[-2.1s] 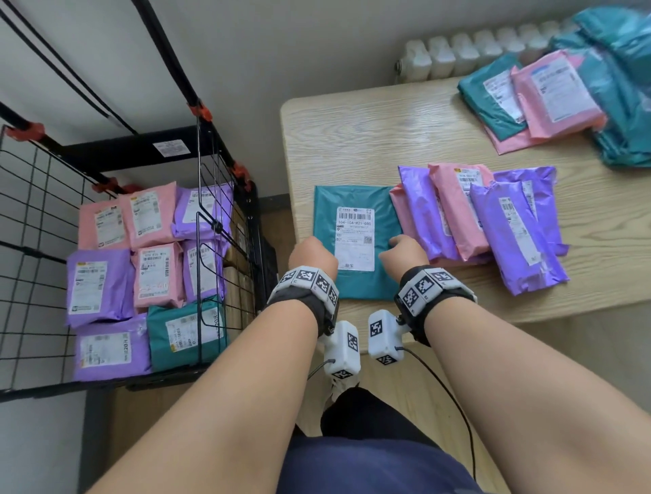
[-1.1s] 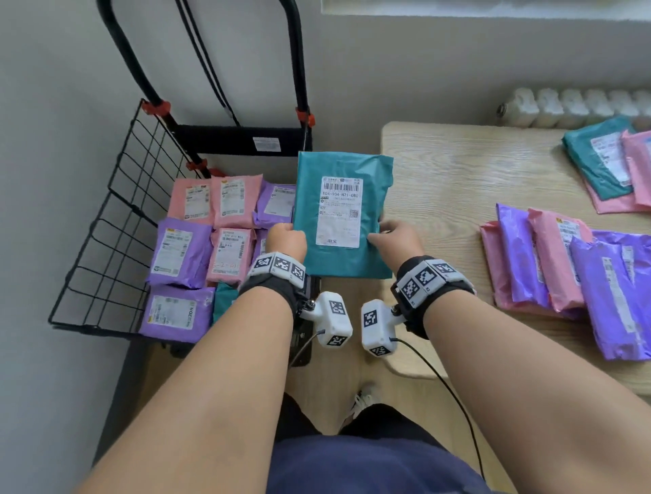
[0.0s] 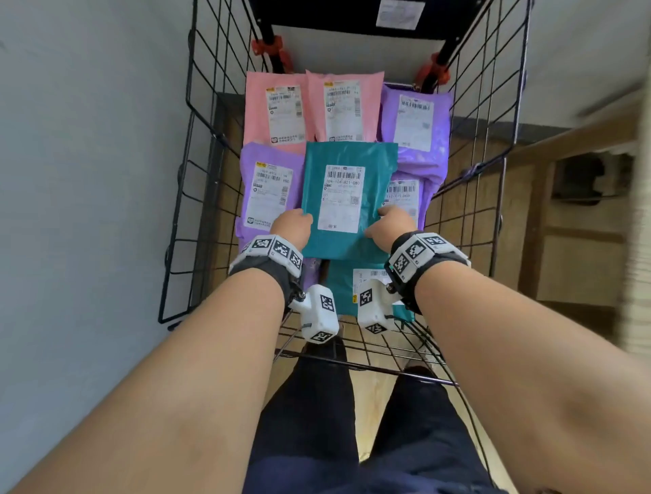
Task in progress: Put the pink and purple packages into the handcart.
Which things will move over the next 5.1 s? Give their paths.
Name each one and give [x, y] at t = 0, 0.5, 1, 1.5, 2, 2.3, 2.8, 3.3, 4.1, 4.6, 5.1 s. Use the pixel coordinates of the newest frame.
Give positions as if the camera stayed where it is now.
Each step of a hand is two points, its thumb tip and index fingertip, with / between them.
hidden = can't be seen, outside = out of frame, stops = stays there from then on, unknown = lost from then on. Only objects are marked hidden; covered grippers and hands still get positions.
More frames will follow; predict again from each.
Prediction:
purple package: outside outside outside outside outside outside outside outside [526, 340] [405, 230] [400, 204]
left hand: [293, 220]/[298, 217] [329, 225]/[331, 221] [528, 233]/[558, 255] outside outside outside outside outside [480, 439]/[490, 412] [364, 277]/[371, 278] [365, 239]/[364, 235]
right hand: [373, 229]/[376, 216] [393, 226]/[390, 218] [610, 252]/[586, 239] outside outside outside outside outside [634, 391]/[599, 375] [467, 246]/[451, 234] [428, 235]/[436, 233]

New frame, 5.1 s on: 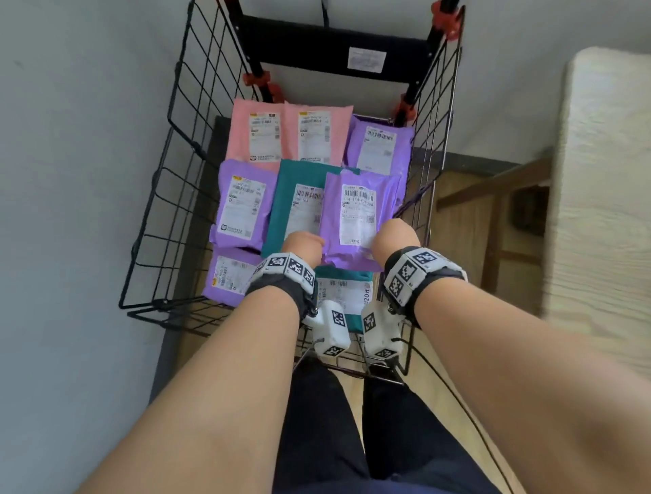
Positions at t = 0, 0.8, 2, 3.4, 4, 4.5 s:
pink package: outside outside outside outside outside [409, 327]
left hand: [320, 247]/[322, 244] [311, 237]/[327, 235] outside outside outside [350, 393]/[378, 416]
right hand: [376, 246]/[385, 246] [388, 243]/[386, 232] outside outside outside [481, 356]/[467, 350]

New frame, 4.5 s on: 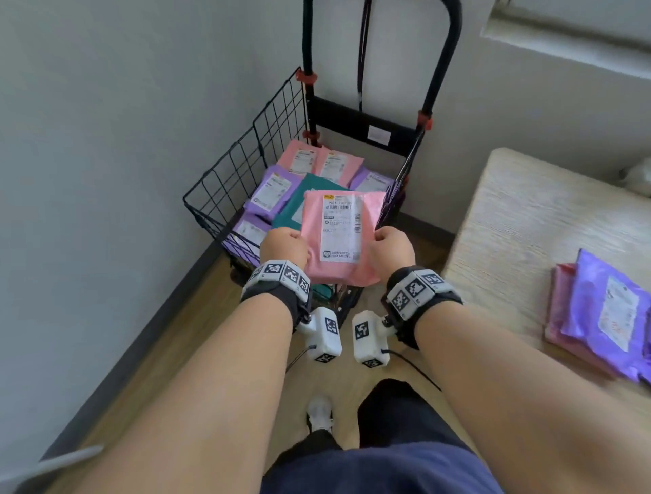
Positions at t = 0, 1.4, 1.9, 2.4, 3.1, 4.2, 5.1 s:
pink package: [342, 234] [263, 214] [249, 232] [258, 234] [262, 229] [252, 236] [252, 236]
purple package: [610, 311] [610, 311] [610, 311] [610, 311] [610, 311] [610, 311] [629, 316]
left hand: [295, 244]/[305, 250] [245, 229]/[236, 233] unknown
right hand: [372, 241]/[367, 243] [268, 190]/[269, 200] [260, 210]/[250, 216] [266, 211]/[256, 214] [285, 209]/[276, 210] [428, 247]/[420, 237] outside/[650, 352]

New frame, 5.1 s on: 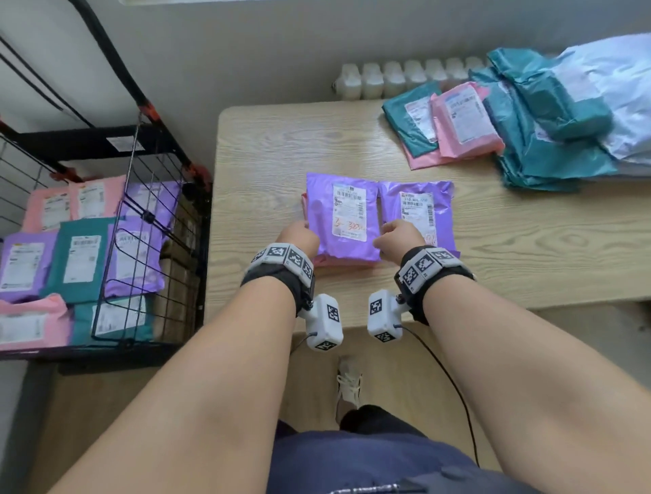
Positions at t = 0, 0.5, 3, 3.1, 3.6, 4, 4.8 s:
purple package: [345, 215] [347, 212] [105, 304] [98, 303] [108, 309] stops
pink package: [336, 261] [336, 261] [336, 261] [336, 261] [336, 261] [336, 261] [340, 225]
left hand: [306, 239]/[308, 228] [332, 233]/[327, 233] unknown
right hand: [378, 244]/[376, 233] [375, 236]/[374, 231] [85, 271]/[96, 270] [82, 270]/[95, 269] [80, 218]/[76, 219] [197, 197]/[199, 202] [367, 235]/[366, 232]

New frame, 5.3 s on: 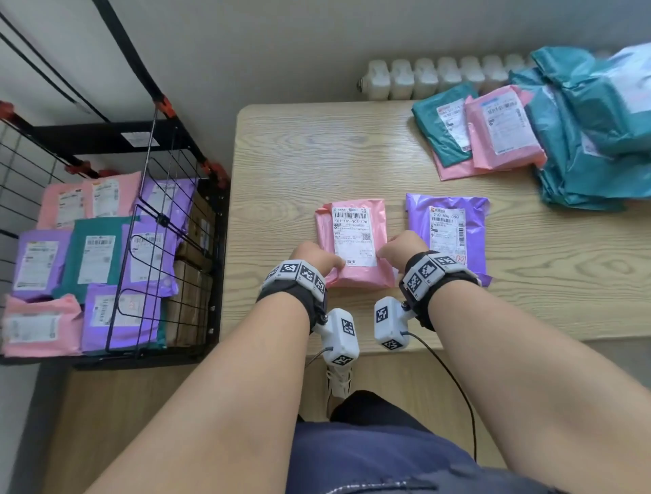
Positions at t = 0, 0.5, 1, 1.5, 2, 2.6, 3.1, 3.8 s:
pink package: [354, 241] [222, 230] [55, 256] [36, 216] [54, 199] [68, 198] [71, 210] [46, 203]
left hand: [344, 264]/[332, 263] [197, 274]/[192, 262] outside outside [9, 217]/[5, 206] [30, 218]/[27, 197] [40, 234]/[53, 224] [13, 222]/[16, 200]
right hand: [383, 252]/[386, 251] [244, 254]/[230, 252] [39, 291]/[49, 280] [21, 231]/[36, 219] [40, 205]/[53, 191] [56, 202]/[65, 191] [48, 218]/[62, 224] [58, 209]/[67, 196]

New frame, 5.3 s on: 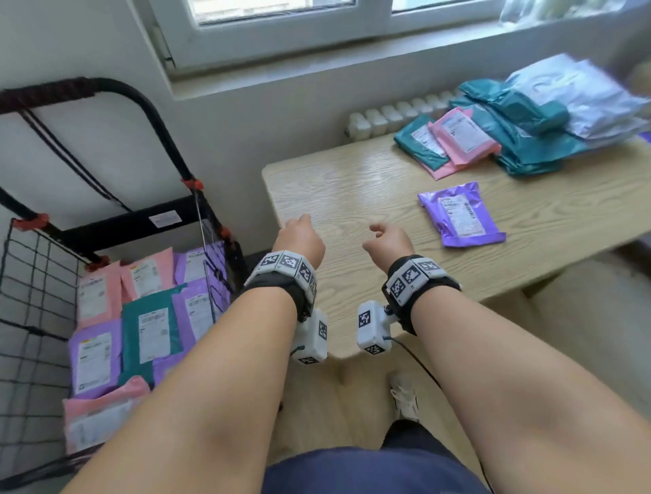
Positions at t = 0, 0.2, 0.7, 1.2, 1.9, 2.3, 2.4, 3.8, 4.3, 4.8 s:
purple package: [461, 216] [461, 216] [463, 212] [454, 223] [296, 240] [182, 282] [163, 288] [138, 281] stops
left hand: [306, 235]/[307, 217] [372, 218]/[368, 205] [442, 227]/[434, 220] [445, 230]/[430, 226] [282, 264]/[278, 267] [150, 339]/[157, 337] [123, 347]/[128, 341] [104, 307]/[120, 303] [94, 302]/[109, 296] [169, 264]/[178, 253]
right hand: [371, 244]/[371, 225] [428, 224]/[426, 208] [485, 225]/[484, 213] [482, 232]/[477, 234] [334, 242]/[331, 242] [217, 285]/[208, 287] [198, 288]/[188, 291] [158, 272]/[158, 269] [152, 274]/[157, 267] [232, 252]/[230, 244]

